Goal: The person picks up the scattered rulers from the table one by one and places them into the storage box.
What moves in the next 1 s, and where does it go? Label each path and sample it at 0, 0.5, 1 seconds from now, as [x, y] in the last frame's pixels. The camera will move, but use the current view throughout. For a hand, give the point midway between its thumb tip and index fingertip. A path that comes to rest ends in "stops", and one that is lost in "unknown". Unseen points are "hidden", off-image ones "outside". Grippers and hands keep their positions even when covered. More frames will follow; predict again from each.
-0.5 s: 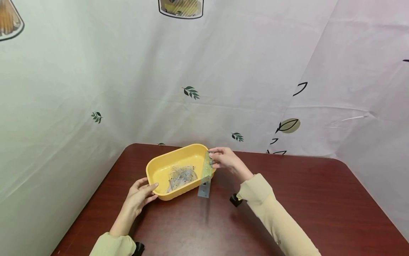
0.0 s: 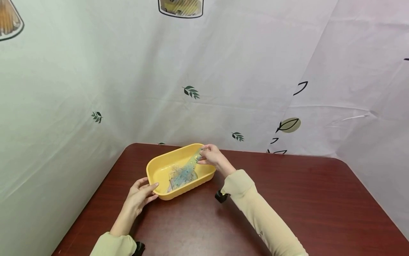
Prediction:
translucent blue-green ruler: [189, 167] [182, 173] [175, 180]
right hand: [197, 151] [192, 159] unknown

